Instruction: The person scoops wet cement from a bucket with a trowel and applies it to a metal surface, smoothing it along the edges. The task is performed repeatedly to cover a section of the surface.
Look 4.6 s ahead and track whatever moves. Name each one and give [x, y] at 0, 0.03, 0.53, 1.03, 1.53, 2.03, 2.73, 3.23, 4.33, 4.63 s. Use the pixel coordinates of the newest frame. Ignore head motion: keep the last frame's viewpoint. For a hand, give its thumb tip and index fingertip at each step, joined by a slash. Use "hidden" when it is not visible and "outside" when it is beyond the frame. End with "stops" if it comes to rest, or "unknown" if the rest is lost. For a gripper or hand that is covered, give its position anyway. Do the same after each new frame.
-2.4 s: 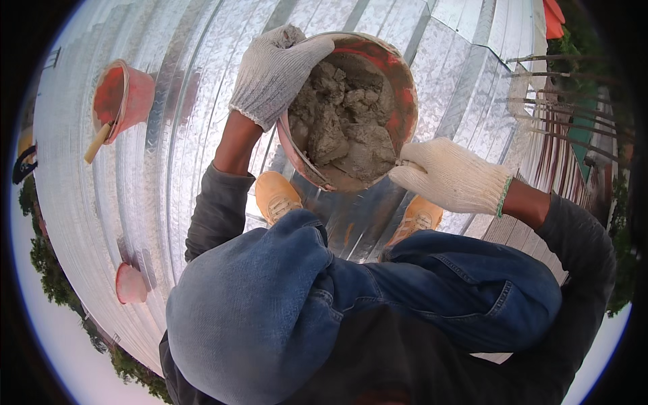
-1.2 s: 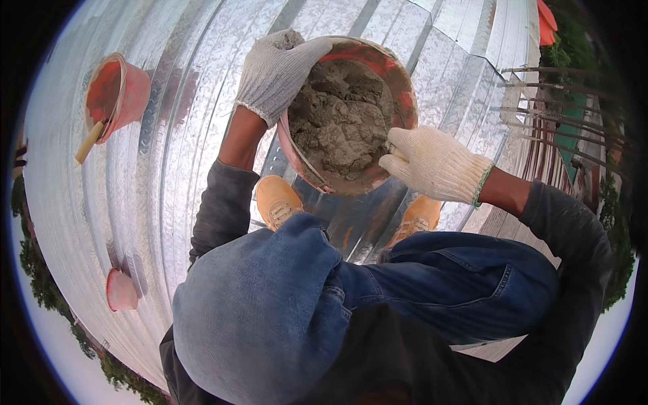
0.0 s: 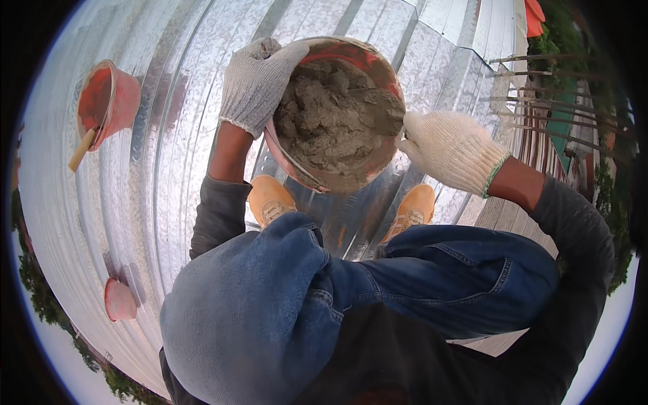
wooden-handled trowel: [387, 114] [388, 110] [381, 172] [365, 173] [370, 83] [365, 155] [362, 152] [346, 128] [341, 107] [369, 60]
left hand: [303, 46]/[289, 65] [301, 48]/[288, 68] [306, 61]/[289, 77] [310, 62]/[292, 83] [293, 62]/[277, 84] [289, 65]/[274, 88] [282, 61]/[270, 83] [279, 62]/[271, 82] [287, 55]/[279, 70] [286, 55]/[278, 76]
right hand: [410, 141]/[426, 135] [417, 140]/[434, 134] [429, 191]/[448, 191] [370, 178]/[387, 181] [416, 117]/[422, 104] [372, 162]/[395, 166] [380, 165]/[390, 154] [373, 145]/[380, 137] [383, 148]/[382, 135] [416, 115]/[415, 103]

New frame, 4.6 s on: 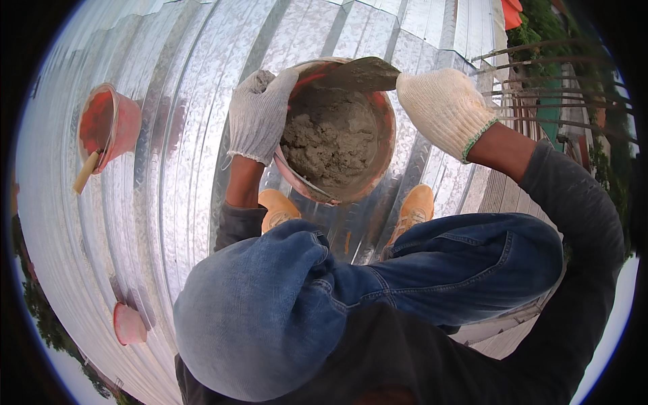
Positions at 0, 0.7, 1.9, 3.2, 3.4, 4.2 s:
red bucket of cement: [332, 131] [335, 127] [347, 142] hidden hidden [337, 106]
wooden-handled trowel: [364, 75] [350, 116] [388, 110] [335, 163] [362, 111] [362, 107]
left hand: [289, 75]/[282, 95] [295, 73]/[287, 93] [322, 95]/[309, 114] unknown
right hand: [411, 122]/[409, 111] [395, 153]/[396, 145] [433, 140]/[432, 134] [380, 173]/[382, 200] [412, 150]/[429, 145] [404, 120]/[417, 120]

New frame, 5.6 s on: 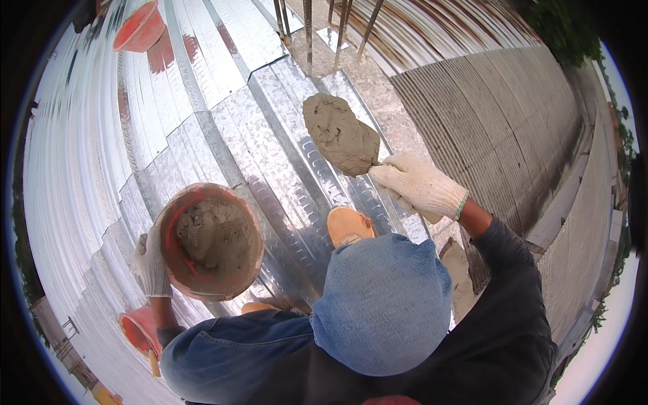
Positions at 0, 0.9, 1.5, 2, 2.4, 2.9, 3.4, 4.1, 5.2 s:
red bucket of cement: [210, 242] [204, 243] [202, 248] [206, 249] [212, 246] [226, 214] [255, 143] [242, 144] [235, 148]
wooden-handled trowel: [346, 140] [366, 64] [375, 92] [379, 113] [373, 101] [384, 97] [365, 99] [345, 57] [382, 63]
left hand: [151, 227]/[160, 234] [147, 230]/[157, 233] [146, 235]/[157, 242] [148, 241]/[158, 245] [165, 234]/[163, 247] [179, 199]/[174, 207] [210, 130]/[203, 141] [199, 131]/[198, 137] [187, 124]/[192, 133]
right hand: [373, 173]/[388, 190] [381, 74]/[390, 83] [394, 102]/[400, 108] [394, 135]/[400, 144] [379, 114]/[381, 130] [401, 119]/[404, 127] [394, 135]/[401, 129] [350, 59]/[358, 64] [378, 110]/[383, 104]

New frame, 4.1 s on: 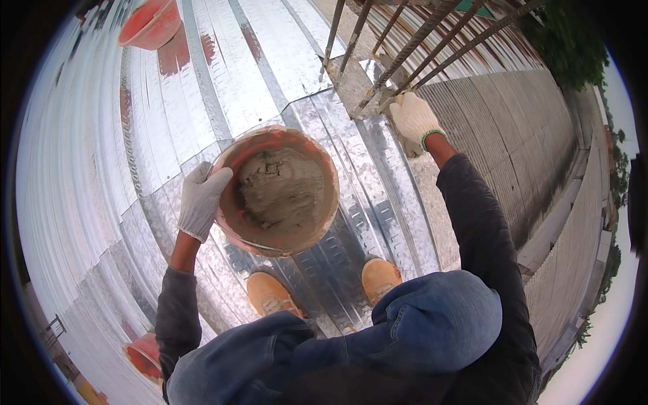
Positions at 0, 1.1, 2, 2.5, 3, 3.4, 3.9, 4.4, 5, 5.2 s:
red bucket of cement: [276, 190] [268, 194] [305, 194] [276, 190] [277, 191] [277, 192] [274, 191] [299, 190] [321, 201] [318, 203]
wooden-handled trowel: [390, 101] [431, 119] [307, 216] [367, 179] [375, 102] [365, 104] [367, 110] [420, 148] [334, 189] [336, 217]
left hand: [226, 171]/[223, 175] [213, 163]/[217, 171] [293, 138]/[273, 151] [228, 152]/[229, 165] [224, 153]/[227, 164] [222, 154]/[226, 161] [219, 155]/[224, 160] [246, 158]/[245, 170] [300, 160]/[280, 178] [296, 160]/[276, 179]
right hand: [397, 106]/[401, 110] [422, 170]/[423, 161] [335, 232]/[350, 236] [394, 221]/[397, 238] [374, 140]/[379, 137] [360, 140]/[364, 135] [361, 152]/[365, 149] [415, 208]/[418, 196] [369, 221]/[380, 210] [380, 238]/[384, 226]

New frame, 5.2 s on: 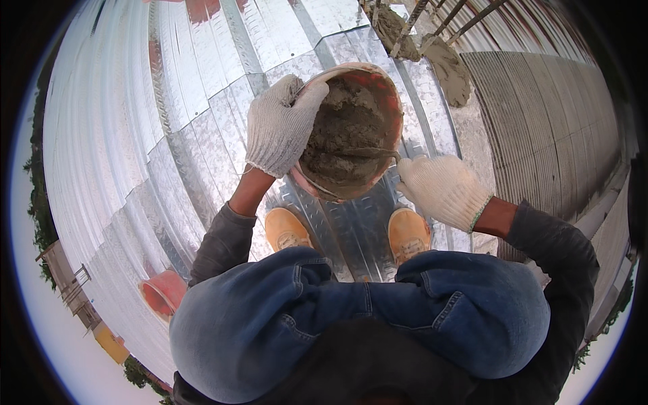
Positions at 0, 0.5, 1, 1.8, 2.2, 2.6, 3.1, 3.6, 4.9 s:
red bucket of cement: [346, 132] [344, 132] [340, 130] [337, 131] [345, 131] [340, 125] [336, 126] [312, 124] [309, 124]
wooden-handled trowel: [367, 153] [363, 140] [357, 128] [347, 128] [353, 146] [351, 138] [344, 154] [375, 121] [434, 42]
left hand: [324, 83]/[302, 104] [318, 78]/[300, 103] [314, 75]/[297, 97] [296, 78]/[285, 104] [317, 75]/[302, 102] [307, 71]/[295, 100] [292, 74]/[283, 98] [256, 95]/[267, 103] [241, 94]/[252, 99]
right hand: [412, 182]/[418, 170] [401, 172]/[418, 165] [403, 144]/[421, 140] [385, 159]/[399, 152] [387, 163]/[403, 160] [386, 154]/[405, 151] [383, 174]/[397, 179] [420, 166]/[427, 190] [426, 96]/[436, 86]

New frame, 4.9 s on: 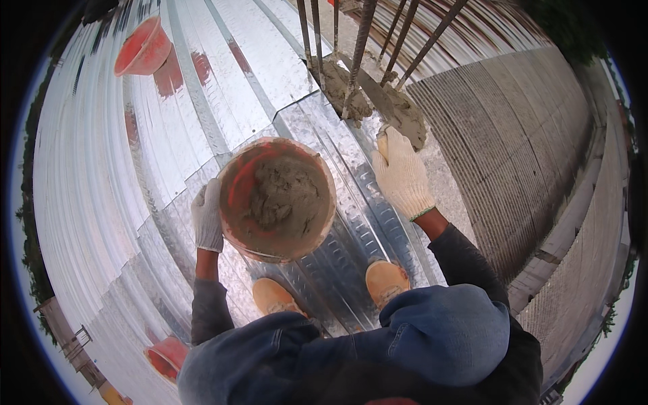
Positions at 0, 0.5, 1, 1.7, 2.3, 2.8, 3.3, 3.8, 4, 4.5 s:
wooden-handled trowel: [377, 97] [409, 129] [361, 95] [349, 82] [346, 74] [359, 99] [371, 120] [374, 113] [367, 105] [361, 97]
right hand: [377, 154]/[386, 141] [399, 188]/[411, 171] [366, 134]/[373, 130] [353, 116]/[359, 111] [365, 110]/[367, 104] [373, 133]/[376, 119] [390, 161]/[394, 153] [385, 162]/[388, 156] [378, 148]/[384, 145] [361, 134]/[366, 134]

